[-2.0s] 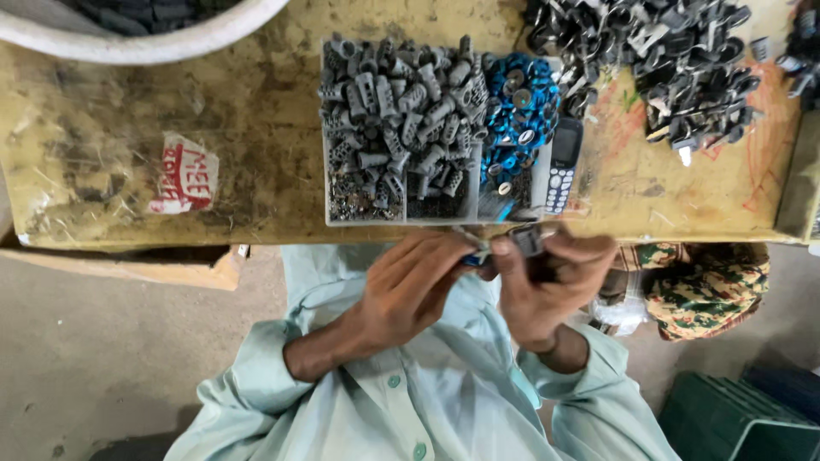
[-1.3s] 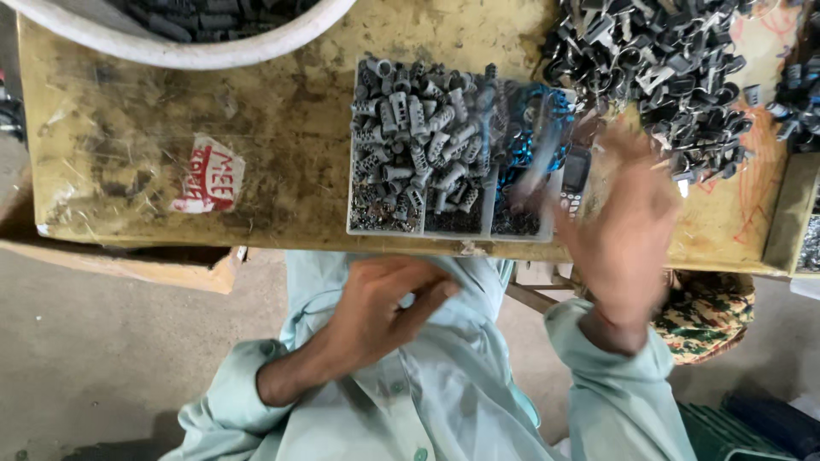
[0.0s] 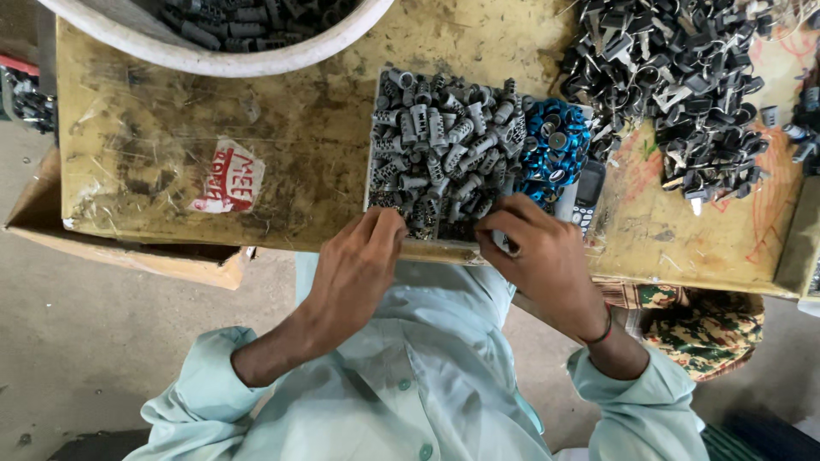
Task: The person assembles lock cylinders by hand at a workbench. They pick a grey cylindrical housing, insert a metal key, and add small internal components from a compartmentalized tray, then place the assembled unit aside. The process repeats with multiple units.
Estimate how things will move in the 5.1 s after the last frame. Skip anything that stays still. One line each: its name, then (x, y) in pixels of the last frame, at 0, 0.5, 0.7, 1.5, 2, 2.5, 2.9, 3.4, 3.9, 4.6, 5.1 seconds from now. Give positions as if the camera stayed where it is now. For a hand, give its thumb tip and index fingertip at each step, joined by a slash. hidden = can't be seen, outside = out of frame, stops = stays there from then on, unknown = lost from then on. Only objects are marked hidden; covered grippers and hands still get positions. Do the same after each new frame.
left hand: (399, 236)/(394, 232) (401, 239)/(402, 228) (420, 255)/(424, 241) (467, 274)/(478, 257) (459, 279)/(462, 271) (461, 282)/(463, 275) (465, 287)/(466, 277) (466, 289)/(469, 279) stops
right hand: (481, 237)/(483, 227) (491, 238)/(492, 228) (494, 245)/(495, 244) (486, 272)/(484, 267) (486, 277)/(485, 256) (556, 228)/(562, 220) (568, 229)/(570, 228) (561, 224)/(566, 218) (558, 223)/(559, 223) (560, 219)/(563, 219) (565, 219)/(563, 217)

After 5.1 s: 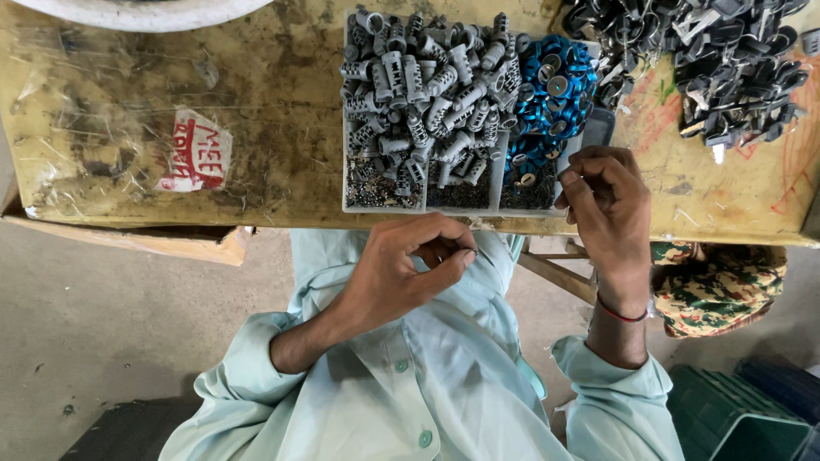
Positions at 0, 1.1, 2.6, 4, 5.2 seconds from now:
grey lock cylinder with blue cap: hidden hidden hidden (475, 231) (505, 233)
left hand: (467, 259)/(469, 248) (472, 253)/(474, 243) (461, 262)/(463, 261) (465, 240)/(453, 244) (463, 259)/(485, 247)
right hand: (570, 175)/(569, 173) (553, 199)/(551, 205) (514, 221)/(518, 211) (508, 244)/(481, 230) (512, 253)/(517, 208)

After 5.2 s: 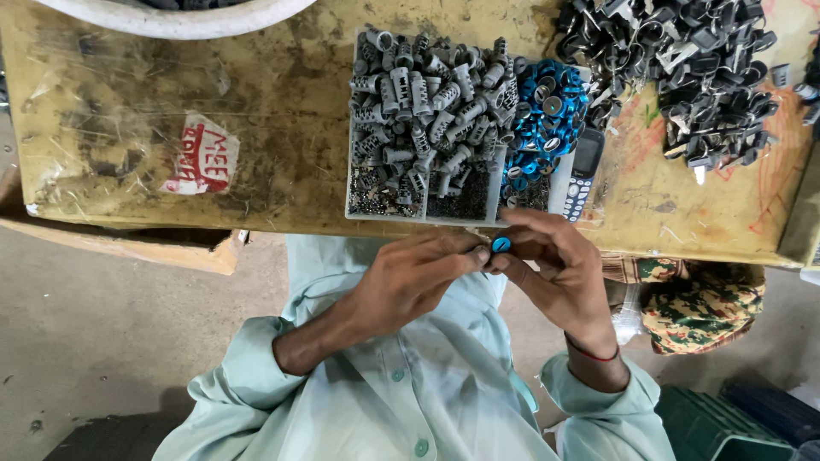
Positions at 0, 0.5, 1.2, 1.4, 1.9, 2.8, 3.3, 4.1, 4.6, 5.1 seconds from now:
grey lock cylinder with blue cap: (497, 246) (480, 260) (477, 266) (476, 266) (476, 257) (557, 200) (613, 161) stops
black-headed key: hidden hidden (625, 117) (681, 137) (642, 248) (628, 214) (621, 198) stops
left hand: (457, 270)/(480, 259) (456, 287)/(466, 272) (474, 277)/(482, 250) (475, 278)/(482, 252) (472, 267)/(482, 239) (474, 266)/(476, 225) (379, 211)/(389, 193) (379, 205)/(387, 174) (396, 215)/(395, 200) (441, 222)/(445, 209)
right hand: (504, 265)/(510, 222) (494, 266)/(491, 249) (620, 119)/(640, 107) (665, 137)/(688, 129) (625, 253)/(617, 249) (595, 221)/(594, 199) (479, 197)/(493, 187) (487, 188)/(491, 176) (478, 195)/(481, 185) (487, 208)/(489, 200)

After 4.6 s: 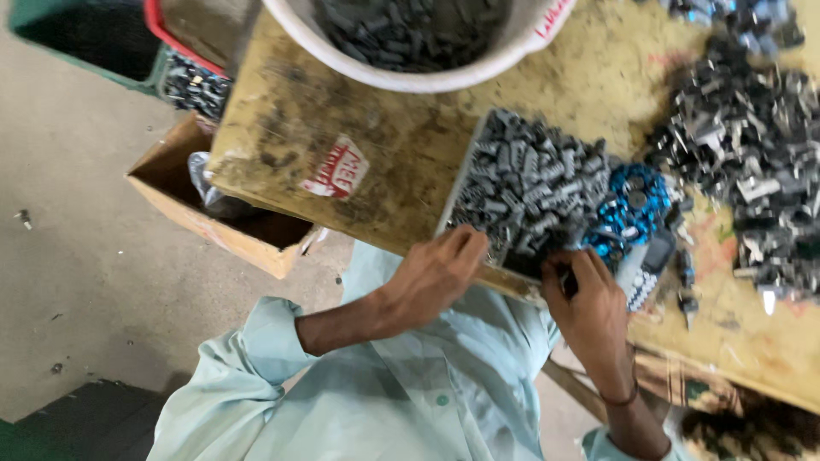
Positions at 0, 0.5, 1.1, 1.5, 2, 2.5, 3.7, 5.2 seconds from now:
left hand: (469, 267)/(473, 254) (512, 283)/(519, 273) (537, 295)/(549, 288) (533, 301)/(542, 293) (533, 291)/(541, 275) (537, 303)/(542, 287) (535, 306)/(540, 304) (521, 309)/(524, 308)
right hand: (547, 270)/(553, 263) (557, 283)/(560, 277) (559, 300)/(545, 301) (547, 305)/(547, 307) (544, 292)/(552, 283) (551, 295)/(551, 277) (551, 317)/(562, 312) (537, 301)/(545, 278)

